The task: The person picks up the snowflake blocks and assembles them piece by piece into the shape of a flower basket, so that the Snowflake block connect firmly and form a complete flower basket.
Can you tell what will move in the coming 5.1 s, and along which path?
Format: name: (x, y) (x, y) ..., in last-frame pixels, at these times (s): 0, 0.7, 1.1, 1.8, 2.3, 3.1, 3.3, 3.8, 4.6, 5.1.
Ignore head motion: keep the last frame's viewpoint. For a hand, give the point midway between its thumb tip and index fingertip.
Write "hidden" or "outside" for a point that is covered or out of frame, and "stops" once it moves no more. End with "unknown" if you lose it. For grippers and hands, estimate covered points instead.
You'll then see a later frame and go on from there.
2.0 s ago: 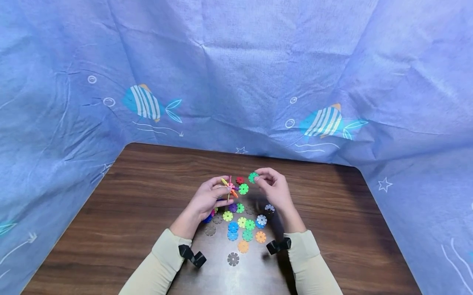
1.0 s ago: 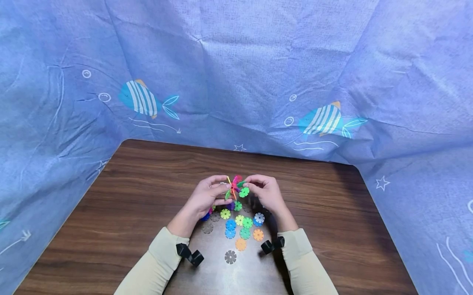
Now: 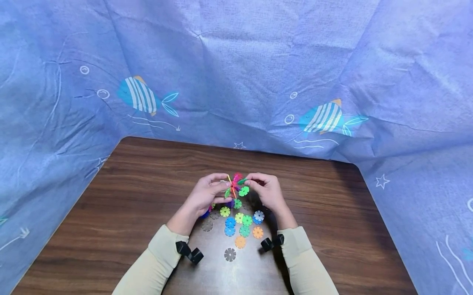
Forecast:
gray-brown snowflake block: hidden hidden hidden hidden hidden hidden hidden (268, 211) (261, 194) (252, 181)
right hand: (245, 182) (245, 182) (250, 179) (244, 184) (242, 184) (247, 182) (252, 180) (267, 201) (263, 194) (252, 178)

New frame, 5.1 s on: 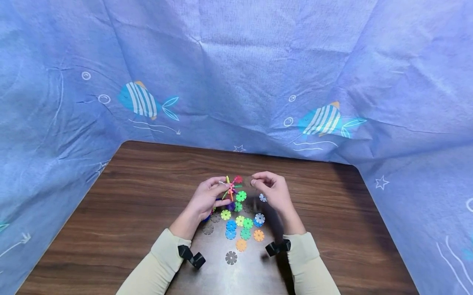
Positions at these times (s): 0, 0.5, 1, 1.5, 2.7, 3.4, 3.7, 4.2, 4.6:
multicolored snowflake block assembly: (232, 188) (231, 187) (231, 189) (230, 183) (224, 180) (226, 183) (227, 182) (230, 184) (230, 185)
gray-brown snowflake block: (252, 184) (248, 186) (241, 186) (240, 183) hidden hidden hidden hidden hidden
left hand: (228, 183) (228, 182) (229, 184) (226, 183) (220, 177) (224, 180) stops
right hand: (252, 181) (248, 184) (245, 185) (245, 183) (238, 180) (248, 173) (249, 177) (245, 180) (244, 181)

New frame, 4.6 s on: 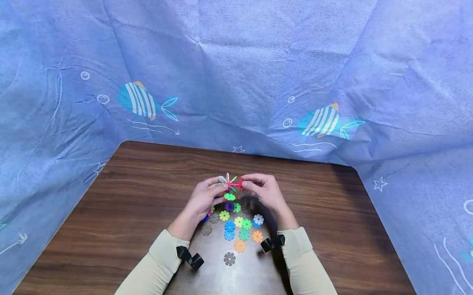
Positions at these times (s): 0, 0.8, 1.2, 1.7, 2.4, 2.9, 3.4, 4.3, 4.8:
multicolored snowflake block assembly: (229, 185) (229, 182) (228, 182) (230, 183) (231, 184) (230, 185) (223, 177) (221, 176) (225, 178)
red snowflake block: (240, 184) (241, 183) (242, 182) (241, 185) (242, 187) (244, 189) (250, 205) stops
bright green snowflake block: (236, 207) (236, 207) (236, 207) (236, 207) (236, 207) (236, 207) (236, 207) (239, 205) (243, 181)
left hand: (226, 183) (225, 180) (225, 180) (226, 181) (227, 183) (227, 184) (217, 175) (215, 173) (221, 179)
right hand: (243, 182) (243, 182) (248, 179) (244, 183) (244, 185) (245, 186) (251, 203) (240, 206) (246, 181)

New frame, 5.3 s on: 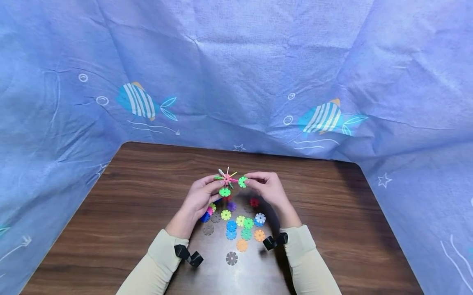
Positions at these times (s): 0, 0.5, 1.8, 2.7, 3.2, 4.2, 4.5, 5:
bright green snowflake block: (243, 182) (244, 184) (240, 184) (232, 190) (234, 192) (237, 191) (240, 193) (242, 193)
white snowflake block: hidden hidden hidden (266, 195) (257, 182) (246, 186) stops
right hand: (246, 180) (245, 181) (243, 182) (267, 196) (258, 184) (247, 183) stops

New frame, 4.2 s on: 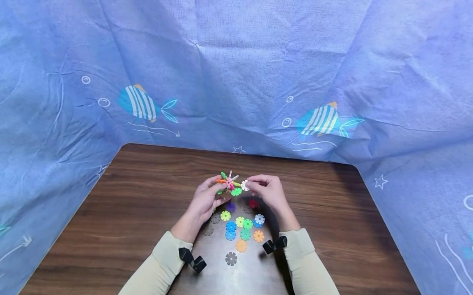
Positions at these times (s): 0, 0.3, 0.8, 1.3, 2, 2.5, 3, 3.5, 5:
multicolored snowflake block assembly: (230, 183) (232, 184) (232, 184) (231, 185) (225, 182) (213, 178) (210, 177) (209, 174) (222, 180)
bright green snowflake block: (236, 192) (240, 193) (241, 193) (239, 194) (226, 191) (207, 184) (203, 185) (204, 185) (217, 192)
white snowflake block: (245, 186) (245, 187) (244, 187) (242, 187) (234, 188) (218, 184) (213, 184) (214, 183) (226, 189)
dark blue snowflake block: hidden hidden hidden hidden hidden (215, 198) (215, 198) (222, 194) (236, 185)
left hand: (224, 181) (227, 181) (228, 182) (229, 185) (222, 181) (210, 175) (206, 172) (206, 173) (219, 179)
right hand: (247, 183) (246, 184) (244, 184) (243, 185) (239, 185) (224, 195) (214, 198) (223, 194) (237, 183)

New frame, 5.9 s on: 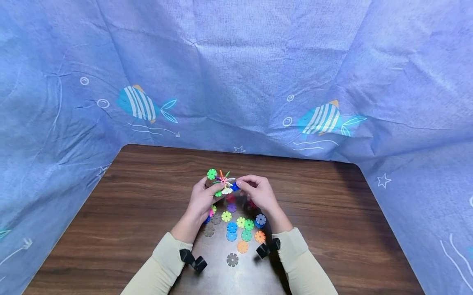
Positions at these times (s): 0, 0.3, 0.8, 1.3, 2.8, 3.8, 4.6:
multicolored snowflake block assembly: (223, 180) (220, 178) (202, 170) (205, 173) (221, 179) stops
bright green snowflake block: (218, 194) (211, 189) hidden hidden (206, 182) (210, 183) (209, 178)
white snowflake block: (227, 191) (220, 188) (199, 179) (200, 183) (216, 192) (220, 194) hidden
dark blue snowflake block: (235, 187) (229, 184) (210, 176) (212, 180) (226, 191) (230, 191) (224, 191)
yellow snowflake block: (227, 216) (227, 216) (227, 216) (225, 216) (235, 185) (235, 186) (231, 189)
left hand: (222, 181) (216, 179) (197, 169) (198, 171) (216, 177) (219, 180) (222, 182)
right hand: (237, 183) (242, 178) (225, 204) (224, 219) (237, 183) (238, 182) (235, 187)

